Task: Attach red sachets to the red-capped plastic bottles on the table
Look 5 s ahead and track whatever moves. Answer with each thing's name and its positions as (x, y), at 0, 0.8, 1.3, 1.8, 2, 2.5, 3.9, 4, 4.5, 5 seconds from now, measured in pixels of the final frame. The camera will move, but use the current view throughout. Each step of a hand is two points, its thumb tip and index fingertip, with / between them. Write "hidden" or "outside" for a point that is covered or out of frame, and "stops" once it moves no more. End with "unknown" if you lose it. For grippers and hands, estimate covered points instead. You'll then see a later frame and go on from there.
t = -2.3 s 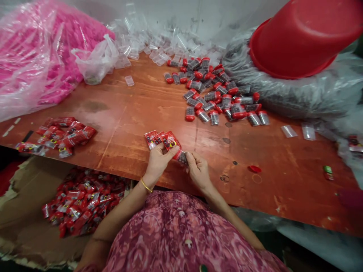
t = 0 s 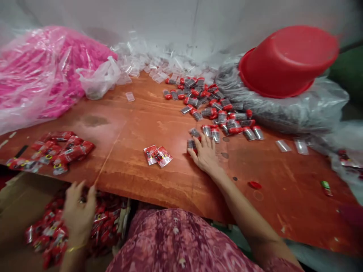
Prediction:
red-capped plastic bottle: (192, 146) (193, 150) (193, 150) (193, 150) (193, 150) (189, 155) (188, 176) (188, 174) (189, 174) (190, 170)
red printed sachet: (164, 156) (165, 156) (172, 153) (167, 160) (169, 159) (166, 157) (170, 160) (171, 161) (170, 160) (174, 163)
red-capped plastic bottle: (206, 132) (207, 149) stops
left hand: (105, 181)/(103, 172) (166, 153)/(164, 148) (169, 151)/(169, 144) (175, 164)/(172, 163) (174, 158)/(171, 158) (165, 153)/(164, 155) (171, 155)/(171, 160) (172, 156)/(171, 161) (173, 155)/(171, 161) (178, 159)/(176, 162)
right hand: (188, 148)/(191, 138) (176, 164)/(174, 161) (176, 155)/(173, 156) (175, 160)/(173, 168) (177, 160)/(170, 163) (194, 156)/(189, 149) (196, 179)/(185, 176) (195, 178)/(184, 175) (196, 177)/(186, 174) (194, 175)/(184, 172)

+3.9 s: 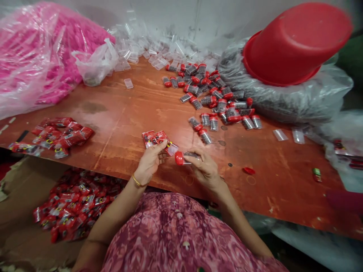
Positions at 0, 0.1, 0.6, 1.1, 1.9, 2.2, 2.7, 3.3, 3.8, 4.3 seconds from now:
red-capped plastic bottle: (184, 158) (184, 156) (185, 156) (186, 153) (180, 148) (179, 149) (180, 150) (181, 149) (184, 151) (187, 152)
red printed sachet: (167, 145) (168, 146) (167, 145) (171, 147) (164, 137) stops
left hand: (168, 140)/(168, 145) (170, 141)/(169, 145) (170, 140)/(168, 146) (174, 142)/(173, 147) (175, 140)/(173, 143) (171, 140)/(171, 145) (170, 135)/(168, 138) (168, 136)/(167, 139) (167, 132)/(166, 138) (169, 138)/(166, 145)
right hand: (192, 162)/(182, 159) (191, 161)/(180, 159) (192, 160)/(182, 156) (190, 159)/(180, 154) (180, 155)/(183, 142) (180, 152)/(180, 150) (182, 155)/(182, 150) (181, 154)/(181, 149) (185, 156)/(185, 151) (189, 155)/(188, 152)

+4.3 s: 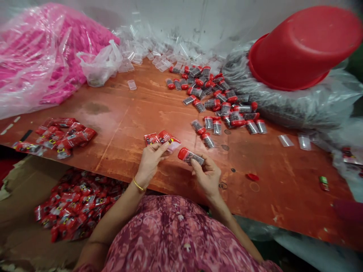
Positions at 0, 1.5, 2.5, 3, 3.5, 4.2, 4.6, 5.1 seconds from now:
red-capped plastic bottle: (190, 157) (192, 156) (187, 156) (192, 151) (188, 159) (182, 156) (187, 155) (182, 156)
red printed sachet: (170, 141) (169, 140) (175, 148) (170, 147) (172, 151) (167, 145) (170, 144) (166, 146)
left hand: (172, 142)/(169, 149) (174, 142)/(170, 147) (173, 144)/(173, 148) (168, 143)/(168, 147) (170, 147)/(170, 150) (180, 151)/(173, 149) (181, 152)/(178, 150) (179, 150)/(179, 151)
right hand: (191, 160)/(191, 156) (192, 157)/(192, 156) (185, 161)/(189, 153) (195, 158)/(192, 153) (197, 165)/(189, 158) (187, 163)/(186, 151) (186, 160)/(185, 156) (182, 160)/(180, 156)

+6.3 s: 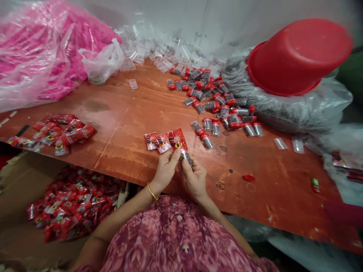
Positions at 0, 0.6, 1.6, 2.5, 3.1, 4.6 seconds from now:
red printed sachet: (178, 141) (177, 149) (172, 149) hidden hidden hidden
red-capped plastic bottle: (206, 141) (206, 141) (206, 141) (193, 135) (191, 133) (193, 132)
red printed sachet: (163, 143) (163, 143) (163, 143) (163, 143) (167, 142) (174, 140)
left hand: (181, 151)/(185, 156) (191, 160)/(188, 159) (186, 153)/(183, 155) unknown
right hand: (183, 161)/(181, 157) (179, 165)/(178, 164) (181, 165)/(181, 160) (194, 140)/(196, 133) (189, 143)/(194, 134) (175, 143)/(173, 149)

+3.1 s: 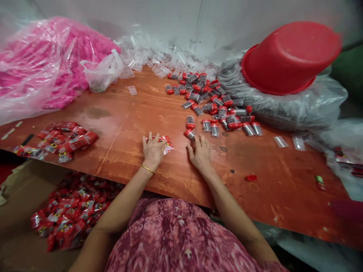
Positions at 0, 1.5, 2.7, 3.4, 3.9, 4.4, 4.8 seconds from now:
red-capped plastic bottle: (189, 135) (192, 135) (192, 157) (187, 158) (185, 151) (179, 156) (172, 152)
red printed sachet: (166, 145) (172, 143) (168, 146) (172, 147) (172, 136) (165, 143) (164, 140)
left hand: (165, 144)/(165, 142) (174, 145)/(174, 146) (170, 143)/(168, 146) (181, 152)/(174, 147) (173, 145)/(172, 145) stops
right hand: (189, 145)/(194, 136) (175, 146)/(172, 152) (195, 157)/(194, 158) (186, 158)/(186, 158) (183, 153)/(181, 151) (177, 157)/(177, 156) (175, 159)/(175, 155)

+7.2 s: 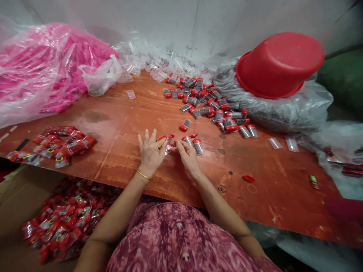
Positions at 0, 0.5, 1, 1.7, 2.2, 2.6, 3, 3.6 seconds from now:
red-capped plastic bottle: (187, 141) (187, 141) (187, 141) (186, 139) (185, 144) (188, 162) (183, 172) (182, 171)
red printed sachet: (168, 144) (175, 152) (173, 152) (179, 161) (182, 153) (178, 155) (193, 155) (186, 149)
left hand: (167, 142)/(167, 140) (174, 150)/(177, 154) (177, 152)/(174, 153) (183, 158)/(182, 159) (182, 150)/(183, 147) (182, 151)/(184, 153) (198, 149)/(199, 155) (188, 143)/(187, 146)
right hand: (176, 143)/(171, 144) (181, 147)/(179, 155) (180, 152)/(177, 158) (181, 141)/(190, 134) (188, 149)/(182, 150) (178, 164)/(180, 166) (175, 177)/(177, 179) (177, 174)/(175, 175)

